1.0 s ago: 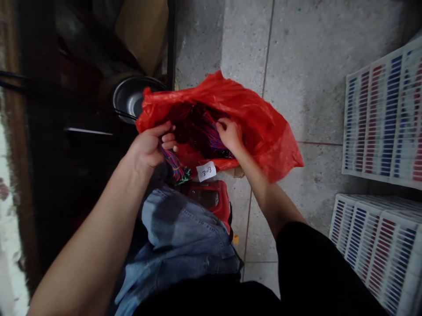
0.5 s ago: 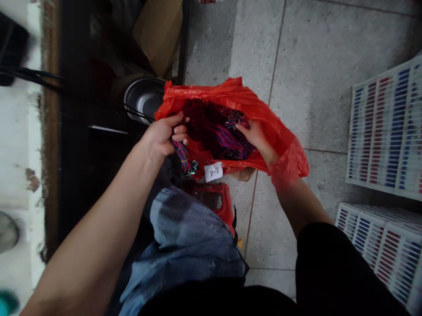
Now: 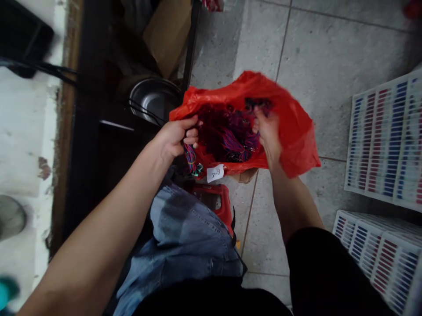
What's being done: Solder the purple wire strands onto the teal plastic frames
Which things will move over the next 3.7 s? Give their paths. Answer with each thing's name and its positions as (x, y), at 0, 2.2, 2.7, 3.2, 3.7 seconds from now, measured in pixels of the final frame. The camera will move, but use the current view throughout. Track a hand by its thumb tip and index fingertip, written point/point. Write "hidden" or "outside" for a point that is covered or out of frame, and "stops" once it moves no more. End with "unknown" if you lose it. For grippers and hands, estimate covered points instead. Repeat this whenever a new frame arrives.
red plastic bag: (244, 125) (247, 127) (244, 144) hidden hidden
thick purple wire bundle: (243, 130) (336, 122) (233, 247) hidden hidden
purple wire bundle: (190, 154) (218, 154) hidden hidden hidden
left hand: (198, 116)/(201, 122) (213, 132)/(217, 137) (219, 164)/(210, 155) unknown
right hand: (247, 109)/(250, 115) outside/(395, 117) unknown

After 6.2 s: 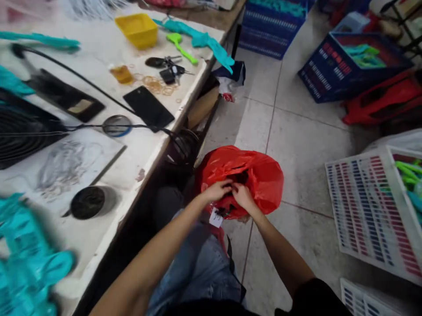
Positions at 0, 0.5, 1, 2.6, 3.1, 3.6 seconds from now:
red plastic bag: (241, 180) (236, 184) (247, 183) (254, 180) stops
purple wire bundle: hidden (223, 181) (229, 185) (226, 182) (244, 191) (249, 202)
left hand: (230, 188)/(234, 183) (220, 160)/(220, 158) (228, 167)/(227, 176) (231, 189)/(222, 194) (246, 204)/(245, 200) (248, 214)/(249, 212)
right hand: (231, 189)/(229, 187) (220, 189)/(223, 189) (223, 192)/(220, 197) (241, 164)/(239, 166) (241, 173)/(238, 177) (251, 183)/(247, 187)

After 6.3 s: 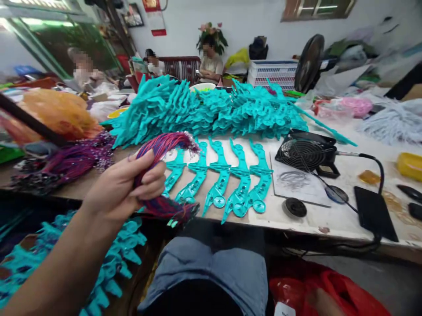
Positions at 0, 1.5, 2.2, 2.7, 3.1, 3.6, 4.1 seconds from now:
purple wire bundle: (150, 176) (150, 200) outside (322, 297) (313, 272) (295, 254) (302, 257)
small rubber band: hidden hidden hidden hidden hidden (337, 261) (317, 251)

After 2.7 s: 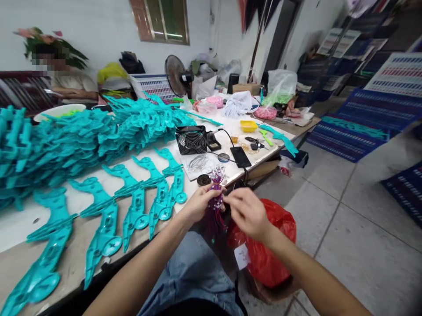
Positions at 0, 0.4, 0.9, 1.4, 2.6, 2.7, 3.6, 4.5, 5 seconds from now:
purple wire bundle: (215, 209) (212, 200) (200, 199) (205, 198) (200, 196) (202, 198) (192, 190) (220, 219) (241, 199)
small rubber band: hidden hidden (214, 184) (211, 188) (210, 187) (208, 188) (260, 155) hidden hidden
left hand: (223, 190)/(224, 189) (217, 185)/(218, 193) (207, 185)/(211, 192) (212, 188)/(215, 193) (211, 192)/(208, 199) (213, 194)/(210, 201) (197, 180)/(199, 188) (202, 190)/(208, 196) (231, 194)/(232, 192)
right hand: (228, 205)/(219, 201) (220, 185)/(217, 186) (228, 181)/(229, 184) (213, 188)/(212, 189) (216, 187)/(215, 189) (212, 183)/(210, 185) (256, 156)/(258, 158) (256, 195)/(255, 192) (235, 194)/(242, 182)

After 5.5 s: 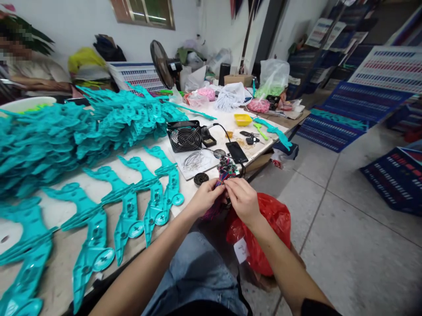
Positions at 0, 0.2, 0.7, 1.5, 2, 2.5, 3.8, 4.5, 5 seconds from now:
purple wire bundle: (219, 189) (216, 200) (206, 195) (204, 188) (199, 192) (203, 193) (208, 198) (211, 201) (220, 204)
small rubber band: (238, 186) (232, 184) (218, 181) (219, 191) (206, 196) (212, 196) (212, 192) (224, 191) (225, 197)
left hand: (228, 187)/(226, 190) (225, 192)/(224, 190) (214, 179)/(210, 186) (211, 189)/(207, 185) (205, 191)/(201, 189) (209, 190)/(203, 194) (213, 193)/(211, 197) (218, 197)/(218, 201) (225, 207)/(223, 207)
right hand: (229, 188)/(222, 184) (222, 184)/(218, 186) (231, 182)/(230, 186) (222, 192)/(224, 193) (207, 199)/(209, 198) (213, 200)/(211, 196) (215, 193)/(213, 196) (227, 190)/(223, 189) (228, 201)/(230, 202)

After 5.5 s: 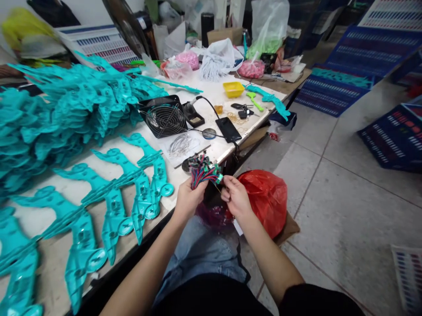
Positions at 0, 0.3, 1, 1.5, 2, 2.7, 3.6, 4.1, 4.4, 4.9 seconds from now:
purple wire bundle: (199, 183) (199, 181) (199, 178) (196, 183) (182, 176) outside outside outside outside outside
small rubber band: (219, 185) (219, 181) (220, 171) (251, 144) hidden hidden hidden hidden hidden hidden
left hand: (210, 179)/(203, 184) (210, 176)/(205, 185) (211, 173)/(208, 185) (204, 175)/(205, 185) (180, 157)/(188, 173) unknown
right hand: (223, 178)/(225, 179) (212, 177)/(214, 178) (221, 172)/(220, 173) (252, 139)/(251, 142) unknown

